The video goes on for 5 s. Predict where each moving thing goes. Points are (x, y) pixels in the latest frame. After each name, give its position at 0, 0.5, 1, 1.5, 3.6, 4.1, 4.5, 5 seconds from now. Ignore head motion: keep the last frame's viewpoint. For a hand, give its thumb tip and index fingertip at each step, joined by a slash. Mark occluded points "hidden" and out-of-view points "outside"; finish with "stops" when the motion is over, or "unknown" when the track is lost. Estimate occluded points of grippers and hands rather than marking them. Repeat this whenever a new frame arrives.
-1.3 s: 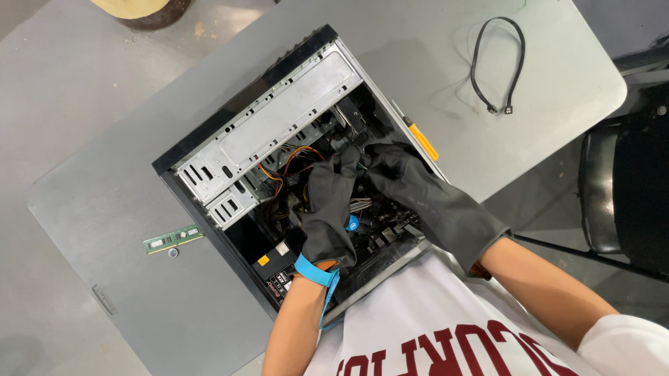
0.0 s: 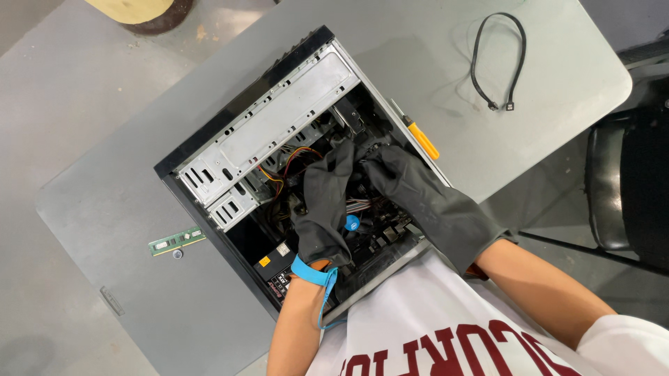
left hand: (343, 178)/(357, 148) (353, 178)/(361, 150) (359, 182)/(360, 156) (361, 188)/(355, 166) (405, 187)/(397, 192) (398, 209)/(401, 215) (384, 215)/(381, 201) (361, 209)/(352, 200)
right hand: (371, 173)/(369, 174) (372, 171)/(369, 167) (372, 175)/(369, 170) (372, 178)/(370, 179) (389, 167)/(397, 165) (450, 185)/(460, 191) (448, 167)/(465, 147) (464, 178)/(470, 182)

